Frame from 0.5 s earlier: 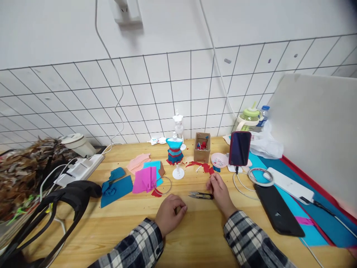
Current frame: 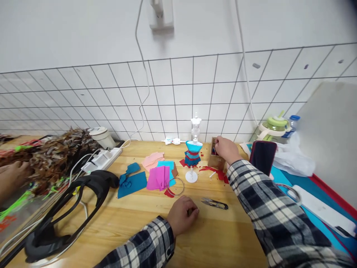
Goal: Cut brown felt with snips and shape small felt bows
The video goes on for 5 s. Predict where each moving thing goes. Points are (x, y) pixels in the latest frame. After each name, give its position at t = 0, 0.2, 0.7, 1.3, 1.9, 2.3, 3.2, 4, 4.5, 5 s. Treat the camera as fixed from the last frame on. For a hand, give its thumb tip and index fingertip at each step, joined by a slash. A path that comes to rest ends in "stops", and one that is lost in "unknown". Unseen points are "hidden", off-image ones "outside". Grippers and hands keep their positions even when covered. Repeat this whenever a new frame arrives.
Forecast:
black thread snips: (215, 204) (215, 204) (215, 204) (215, 204) (215, 204) (215, 204) (215, 204) (218, 200) (219, 195) (225, 195)
magenta felt piece: (158, 178) (158, 178) (158, 178) (139, 164) (139, 173) stops
light blue felt piece: (167, 168) (167, 168) (167, 168) (167, 168) (163, 170) (146, 153) (152, 163) stops
large brown felt sheet: (175, 170) (175, 170) (175, 170) (175, 170) (175, 170) (175, 170) (171, 169) (175, 189) (180, 208) (195, 212)
left hand: (196, 211)/(197, 213) (196, 212)/(197, 213) (197, 212)/(198, 213) (138, 171)/(138, 165) (160, 161)/(160, 161) (138, 154)/(137, 150) (167, 174)/(170, 166) unknown
right hand: (218, 144)/(216, 144) (217, 144)/(213, 144) (212, 197)/(208, 192) (219, 195)/(218, 198) (221, 195)/(220, 198) (221, 195)/(220, 198) (221, 195)/(219, 198) (217, 201)/(218, 200) (216, 199)/(214, 193) (203, 211)/(205, 212)

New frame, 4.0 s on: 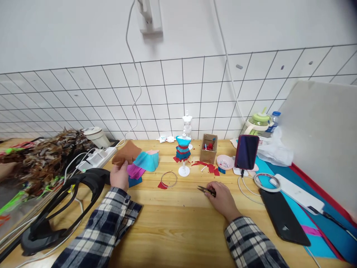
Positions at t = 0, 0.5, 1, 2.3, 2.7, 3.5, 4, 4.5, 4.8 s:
black thread snips: (208, 191) (208, 185) (213, 185) hidden (206, 184) (199, 192) (195, 198) stops
large brown felt sheet: (167, 181) (170, 198) (184, 201) (187, 199) (176, 190) (177, 198) (179, 196) stops
right hand: (207, 192)/(208, 191) (205, 190)/(204, 185) (193, 201)/(195, 202) (198, 186)/(196, 169) (205, 186)/(204, 181) (198, 196)/(196, 192) (197, 193)/(197, 206) (201, 191)/(201, 207) (199, 192)/(200, 207)

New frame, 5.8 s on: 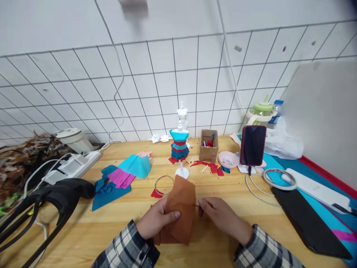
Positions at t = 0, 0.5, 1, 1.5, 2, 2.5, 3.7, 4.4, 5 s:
left hand: (181, 214)/(186, 200) (180, 213)/(184, 195) (180, 212)/(184, 193) (181, 211)/(184, 193) (181, 212)/(185, 194) (179, 205)/(185, 197) (184, 207)/(184, 192) (184, 210)/(185, 191) (187, 214)/(185, 188)
right hand: (199, 198)/(201, 216) (198, 198)/(200, 216) (198, 198)/(201, 215) (199, 197)/(202, 215) (199, 199)/(202, 216) (199, 200)/(204, 217) (198, 202)/(203, 220) (197, 203)/(202, 222) (194, 207)/(202, 223)

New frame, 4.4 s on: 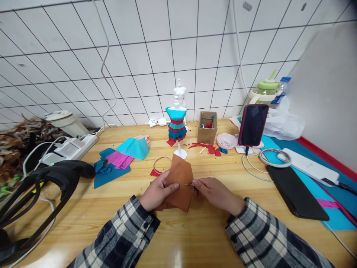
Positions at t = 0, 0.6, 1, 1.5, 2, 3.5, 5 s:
large brown felt sheet: (178, 184) (179, 186) (179, 185) (179, 187) (180, 188) (182, 189) (184, 192)

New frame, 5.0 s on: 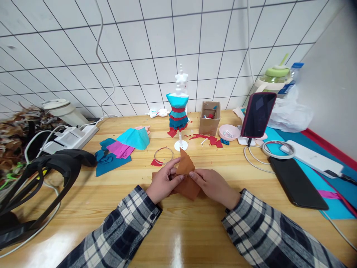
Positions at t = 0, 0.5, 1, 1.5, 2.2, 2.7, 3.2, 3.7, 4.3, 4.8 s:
large brown felt sheet: (184, 181) (184, 182) (185, 180) (185, 181) (186, 183) (186, 183) (187, 186) stops

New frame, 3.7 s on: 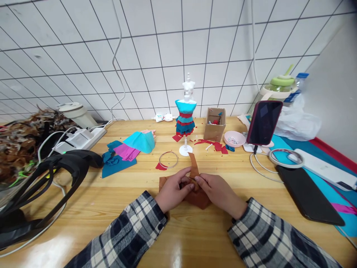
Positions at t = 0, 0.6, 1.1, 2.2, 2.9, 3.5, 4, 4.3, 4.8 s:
black thread snips: hidden hidden hidden (194, 177) (215, 167) (215, 169) (218, 166) (216, 168) (199, 181)
large brown felt sheet: (194, 192) (194, 193) (194, 192) (194, 193) (152, 167) (162, 180) (143, 149) (142, 157) (142, 157)
small brown felt cutout: hidden hidden hidden hidden (206, 169) (201, 184) (202, 182) (201, 184) (189, 198)
left hand: (196, 186)/(193, 168) (194, 186)/(193, 168) (194, 183)/(192, 166) (194, 184)/(193, 166) (140, 151)/(143, 144) (171, 184)/(172, 167) (144, 154)/(139, 148) (157, 162)/(152, 143) (192, 182)/(190, 185)
right hand: (196, 177)/(199, 188) (196, 177)/(199, 189) (197, 175)/(201, 187) (197, 175)/(201, 188) (212, 171)/(209, 160) (211, 183)/(206, 168) (214, 182)/(204, 162) (212, 185)/(200, 163) (196, 192)/(191, 174)

